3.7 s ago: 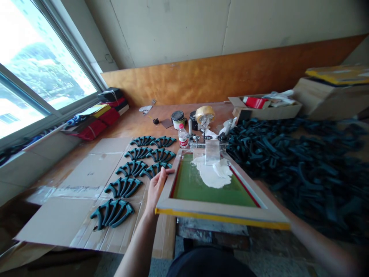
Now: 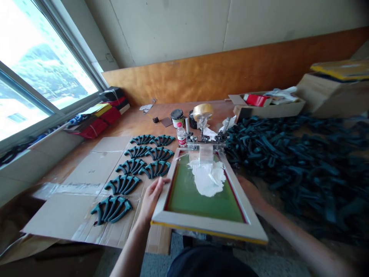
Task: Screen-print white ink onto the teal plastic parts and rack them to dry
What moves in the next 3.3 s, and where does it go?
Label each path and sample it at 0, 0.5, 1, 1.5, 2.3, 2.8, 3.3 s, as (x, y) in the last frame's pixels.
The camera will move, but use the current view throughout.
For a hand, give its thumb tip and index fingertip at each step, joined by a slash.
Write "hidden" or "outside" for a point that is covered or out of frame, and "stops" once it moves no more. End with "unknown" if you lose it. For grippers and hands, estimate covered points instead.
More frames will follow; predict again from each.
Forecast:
screen-printing frame with green mesh: (204, 186) (201, 190) (201, 190) (206, 147) (207, 134) (207, 134) (204, 186)
ink-covered squeegee: (206, 154) (208, 192) (204, 186) (204, 133) stops
teal plastic handle: hidden hidden hidden (209, 189) (170, 194) (151, 196) hidden
left hand: (163, 179)/(170, 180) (174, 193)/(171, 185) (174, 192)/(170, 184) (154, 143)/(165, 147) unknown
right hand: (232, 180)/(228, 180) (214, 189)/(211, 193) (210, 186)/(205, 185) unknown

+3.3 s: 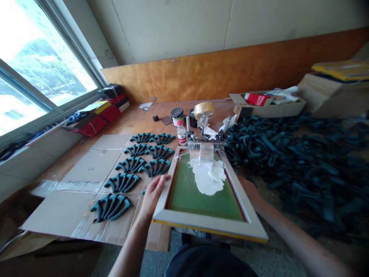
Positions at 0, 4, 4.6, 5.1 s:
screen-printing frame with green mesh: (205, 185) (206, 177) (202, 188) (202, 188)
ink-covered squeegee: (206, 152) (206, 152) (206, 188) (210, 191)
left hand: (165, 177)/(170, 175) (161, 167)/(170, 168) (173, 190)/(172, 182) (174, 189)/(171, 182)
right hand: (231, 176)/(226, 174) (236, 165)/(232, 161) (214, 185)/(211, 190) (211, 190)/(208, 190)

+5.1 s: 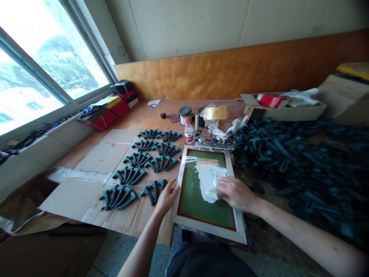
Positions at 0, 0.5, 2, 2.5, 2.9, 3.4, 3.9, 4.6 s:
screen-printing frame with green mesh: (208, 188) (222, 154) (227, 135) (227, 135) (218, 163) (207, 189) (206, 189) hidden
ink-covered squeegee: (218, 192) (217, 138) (217, 138) (217, 138) (217, 138) (206, 166) (215, 196) (217, 134)
teal plastic handle: hidden (217, 188) (140, 201) (141, 200) (142, 199) (147, 195) stops
left hand: (179, 186)/(176, 179) (165, 143)/(175, 145) (147, 197)/(146, 210) (163, 146)/(168, 146) (163, 150)/(176, 156) (179, 189)/(176, 180) (178, 189)/(176, 182) unknown

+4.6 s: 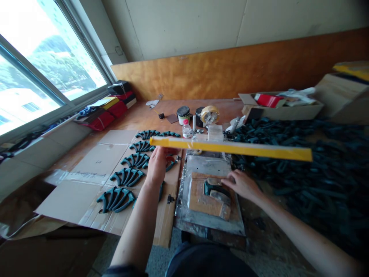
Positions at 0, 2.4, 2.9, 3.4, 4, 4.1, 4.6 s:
screen-printing frame with green mesh: hidden (225, 134) (225, 134) (211, 182) (207, 189) stops
ink-covered squeegee: (215, 134) (215, 134) (215, 134) (215, 134) (214, 195) (217, 187) (204, 162)
teal plastic handle: (216, 189) (142, 189) (142, 184) stops

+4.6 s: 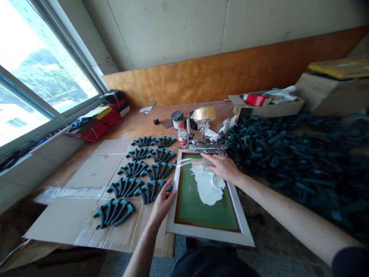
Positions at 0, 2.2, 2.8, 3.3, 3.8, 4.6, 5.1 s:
screen-printing frame with green mesh: (207, 192) (209, 188) (205, 191) (205, 192) (212, 138) (217, 135) (217, 135)
ink-covered squeegee: (201, 164) (209, 155) (215, 199) (205, 179) hidden hidden hidden
teal plastic handle: hidden hidden hidden hidden (215, 190) (143, 217) (154, 229)
left hand: (175, 190)/(172, 181) (167, 182)/(172, 181) (176, 196)/(174, 190) (176, 195)/(173, 187) (159, 139)/(168, 141) (153, 216)/(157, 222) unknown
right hand: (209, 167)/(204, 155) (235, 180)/(230, 178) (220, 196)/(219, 201) (211, 183)/(205, 179) (225, 175)/(230, 178) (243, 176)/(245, 182) (219, 191)/(212, 188)

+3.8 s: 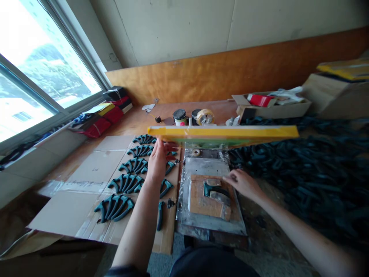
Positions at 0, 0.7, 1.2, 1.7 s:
screen-printing frame with green mesh: (214, 138) (220, 134) (220, 134) (208, 186)
teal plastic handle: (215, 190) (143, 213) (154, 227) (154, 227)
left hand: (161, 137)/(170, 139) (152, 212)/(156, 218) unknown
right hand: (226, 175)/(232, 178) (244, 177)/(246, 184) (220, 191)/(212, 187) unknown

